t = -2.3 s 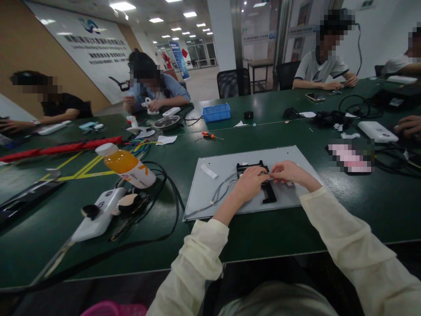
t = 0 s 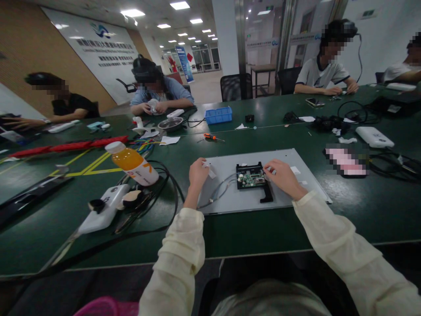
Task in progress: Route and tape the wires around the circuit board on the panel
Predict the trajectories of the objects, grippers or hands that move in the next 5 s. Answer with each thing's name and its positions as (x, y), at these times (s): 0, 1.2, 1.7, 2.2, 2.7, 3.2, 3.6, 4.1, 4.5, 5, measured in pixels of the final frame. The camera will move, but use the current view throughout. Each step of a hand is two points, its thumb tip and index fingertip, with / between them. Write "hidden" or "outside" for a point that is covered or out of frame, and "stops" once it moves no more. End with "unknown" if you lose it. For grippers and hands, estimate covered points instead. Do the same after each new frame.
long white tape strip: (210, 170) (227, 195) (227, 197) (226, 196) (222, 195) stops
left hand: (206, 168)/(207, 161) (222, 191)/(223, 189) (223, 195)/(222, 194) (223, 195)/(222, 193) (221, 191)/(219, 181) (234, 206)/(230, 181) (236, 218)/(231, 183) (236, 212)/(226, 178) (234, 203)/(222, 173) (235, 181)/(226, 163)
right hand: (267, 170)/(264, 172) (266, 170)/(263, 171) (266, 171)/(263, 172) (266, 171)/(263, 172) (266, 167)/(264, 160) (266, 168)/(266, 160) (266, 171)/(265, 163) (263, 172)/(262, 161) (262, 168)/(259, 158) (260, 166)/(259, 157)

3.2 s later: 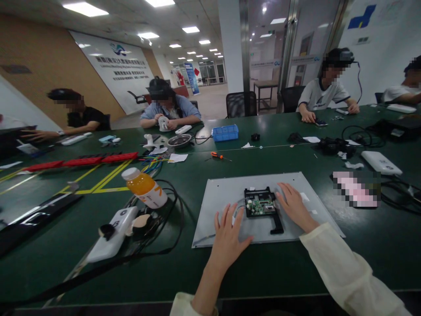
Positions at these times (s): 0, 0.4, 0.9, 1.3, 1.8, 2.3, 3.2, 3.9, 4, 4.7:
long white tape strip: (234, 220) (234, 220) (234, 220) (234, 220) (234, 220) (234, 220) (234, 220) (234, 220) (234, 220) (232, 212)
left hand: (249, 236)/(245, 210) (250, 250)/(246, 212) (250, 242)/(240, 206) (248, 232)/(236, 200) (249, 209)/(239, 189) (228, 185)/(230, 187) (224, 186)/(227, 184) (228, 188)/(228, 184) stops
right hand: (279, 195)/(278, 185) (278, 198)/(276, 187) (275, 198)/(273, 185) (273, 193)/(271, 182) (272, 191)/(270, 181) (274, 189)/(271, 182) stops

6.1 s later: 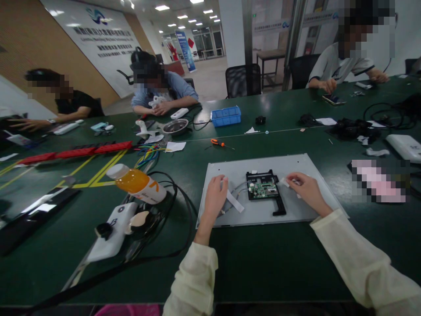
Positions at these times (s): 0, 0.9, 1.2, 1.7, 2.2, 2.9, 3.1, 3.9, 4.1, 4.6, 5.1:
long white tape strip: (234, 201) (232, 197) (231, 192) (232, 194) (223, 189) (224, 184) (223, 185) (220, 190) stops
short white tape piece: (284, 182) (302, 176) (298, 178) (305, 178) stops
tiny white tape piece: (254, 172) (254, 172) (254, 172) (254, 172) (255, 173) (284, 165) stops
left hand: (227, 179)/(228, 177) (224, 189)/(223, 190) (222, 185)/(221, 184) (232, 188)/(231, 185) (219, 182)/(223, 179) (219, 186)/(224, 176) (228, 182)/(228, 169) (260, 200)/(253, 180) stops
right hand: (288, 181)/(287, 179) (300, 175)/(297, 170) (295, 177)/(291, 171) (267, 177)/(262, 172) (254, 174)/(252, 173) (294, 170)/(285, 165) (293, 173)/(285, 165) (271, 195)/(267, 176) (270, 195)/(267, 175) (270, 195)/(266, 176) (274, 187)/(270, 172)

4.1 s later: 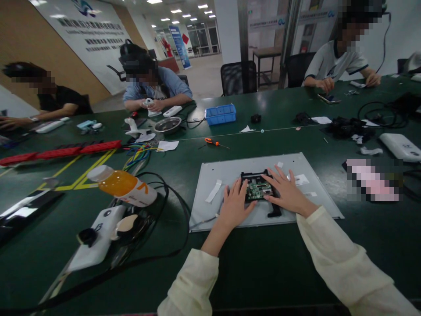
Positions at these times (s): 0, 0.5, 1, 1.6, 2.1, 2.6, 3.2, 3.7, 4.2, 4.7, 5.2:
tiny white tape piece: (280, 164) (280, 164) (280, 164) (281, 166) (281, 168) (280, 166) (269, 164) (250, 171) (250, 174) stops
left hand: (255, 202)/(249, 182) (255, 202)/(246, 183) (255, 200)/(247, 183) (255, 202)/(253, 186) stops
right hand: (266, 197)/(263, 177) (265, 197)/(262, 177) (269, 189)/(266, 174) (280, 167)/(278, 167) (280, 169)/(280, 169) (283, 169)/(281, 169) (270, 164)/(268, 164) (252, 172)/(250, 173) stops

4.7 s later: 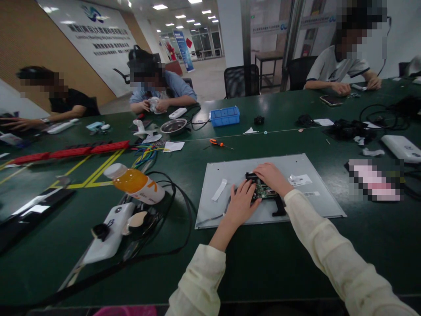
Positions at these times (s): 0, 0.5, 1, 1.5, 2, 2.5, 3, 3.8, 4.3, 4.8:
short white tape piece: (304, 177) (304, 177) (295, 178) (296, 177) (295, 180) (283, 188) (280, 188) stops
right hand: (256, 174)/(253, 174) (256, 174)/(253, 172) (295, 180)/(292, 173) (296, 179)/(296, 174) (297, 180)/(295, 179) (285, 186)/(284, 186) (283, 187)/(280, 188) stops

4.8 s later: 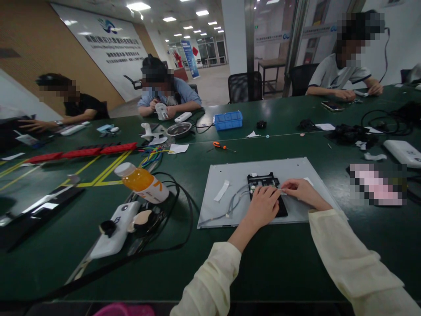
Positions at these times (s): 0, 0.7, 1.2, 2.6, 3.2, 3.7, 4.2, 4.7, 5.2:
left hand: (277, 202)/(283, 193) (275, 204)/(281, 193) (273, 205)/(282, 193) (273, 205)/(280, 194) (237, 181)/(241, 171) (219, 185)/(224, 177) (219, 183)/(224, 179) (226, 189)/(230, 180) (222, 179)/(223, 179)
right hand: (282, 190)/(282, 189) (281, 191)/(280, 189) (280, 191)/(279, 190) (280, 191)/(277, 188) (284, 180)/(281, 179) (282, 182)/(278, 181) stops

